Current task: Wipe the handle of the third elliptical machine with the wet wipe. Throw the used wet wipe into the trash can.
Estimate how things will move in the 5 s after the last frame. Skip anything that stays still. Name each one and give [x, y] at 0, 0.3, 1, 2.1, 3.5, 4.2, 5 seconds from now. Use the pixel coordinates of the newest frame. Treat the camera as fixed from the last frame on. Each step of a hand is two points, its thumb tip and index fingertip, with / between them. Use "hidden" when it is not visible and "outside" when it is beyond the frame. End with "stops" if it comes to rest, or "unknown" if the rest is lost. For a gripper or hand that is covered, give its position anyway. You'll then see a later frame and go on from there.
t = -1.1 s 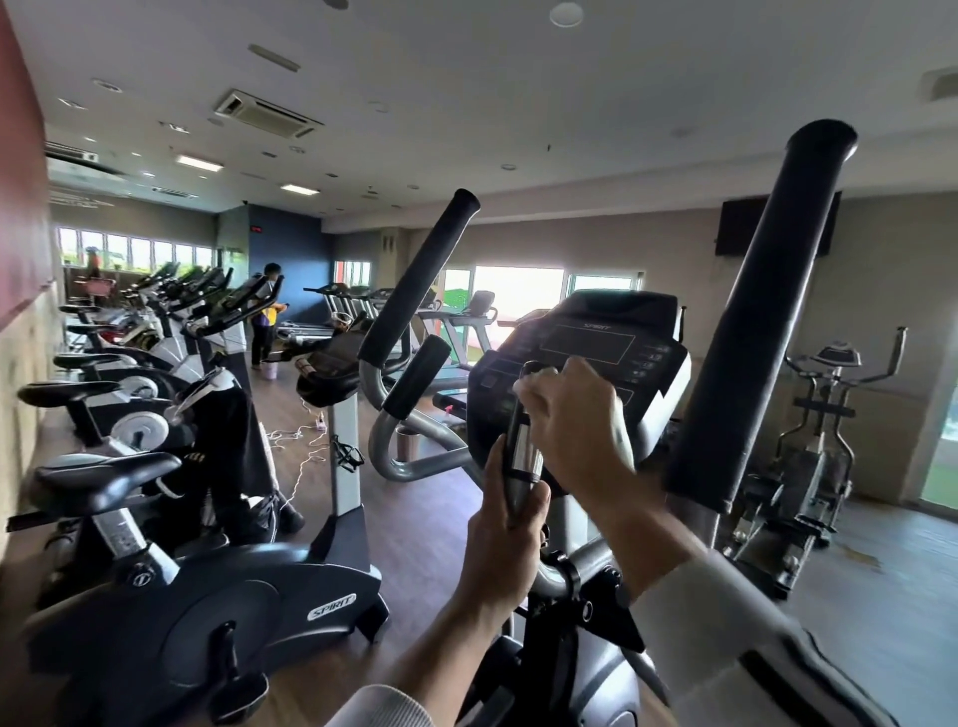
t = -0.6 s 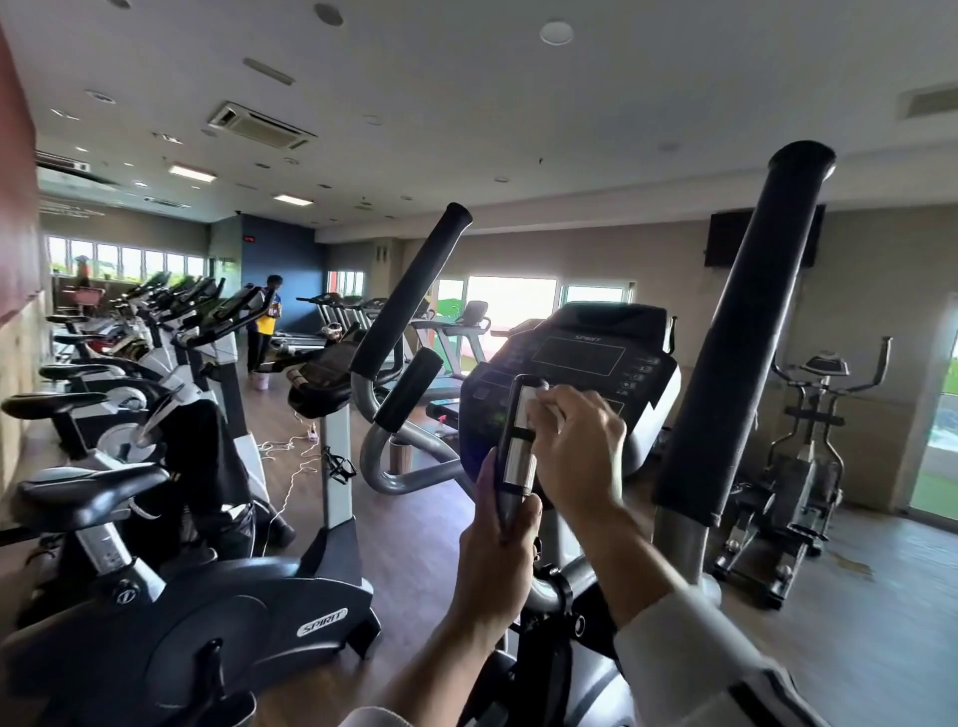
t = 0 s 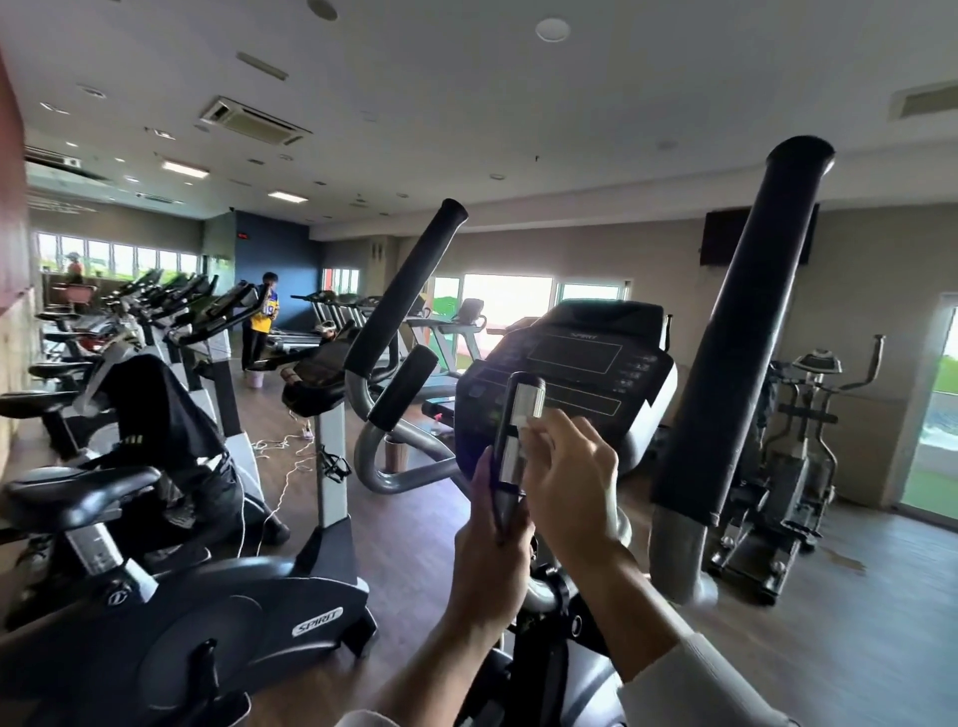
white wet wipe: [525, 424] [531, 375] [520, 388] [537, 373] [500, 475] [500, 562] outside
left hand: [529, 491]/[498, 438] [533, 495]/[500, 439] [531, 494]/[498, 441] [531, 497]/[495, 441] [530, 507]/[490, 447] [526, 588]/[493, 547] outside
right hand: [533, 427]/[527, 433] [544, 379]/[542, 393] [518, 390]/[523, 406] [540, 370]/[536, 386] [501, 470]/[495, 468] [511, 567]/[507, 550] outside

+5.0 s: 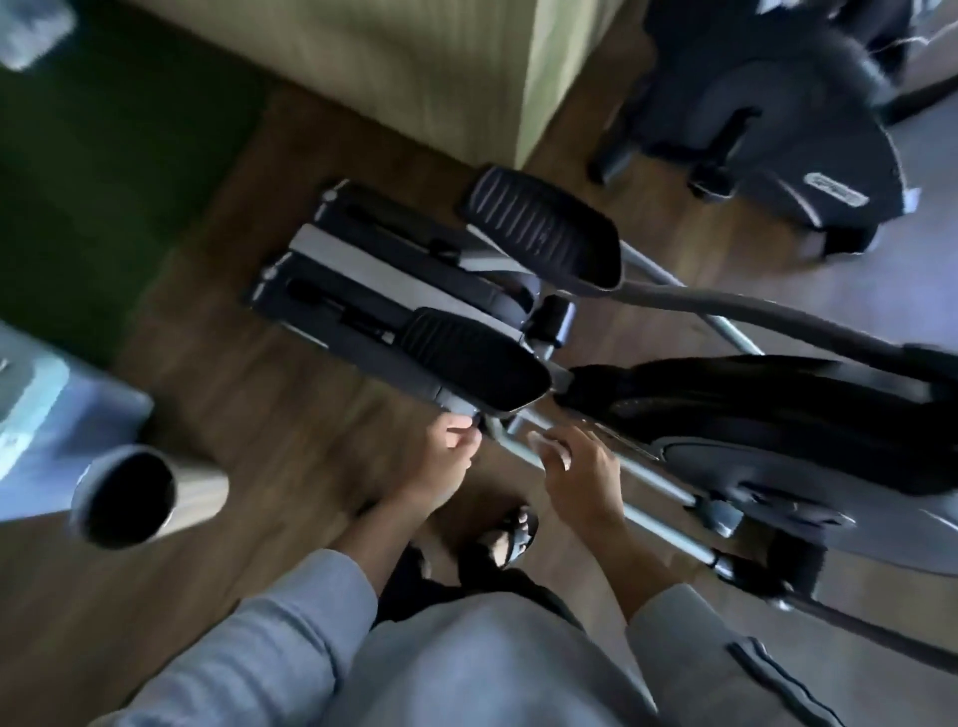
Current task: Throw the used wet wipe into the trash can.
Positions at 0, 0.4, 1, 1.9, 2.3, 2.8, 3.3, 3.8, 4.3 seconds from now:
white wet wipe: [548, 447] [392, 461] [22, 568] outside outside outside outside outside outside
left hand: [469, 438]/[468, 428] [312, 471]/[304, 467] outside outside outside outside outside outside outside
right hand: [538, 444]/[539, 444] [373, 455]/[379, 467] outside/[25, 577] outside outside outside outside outside outside

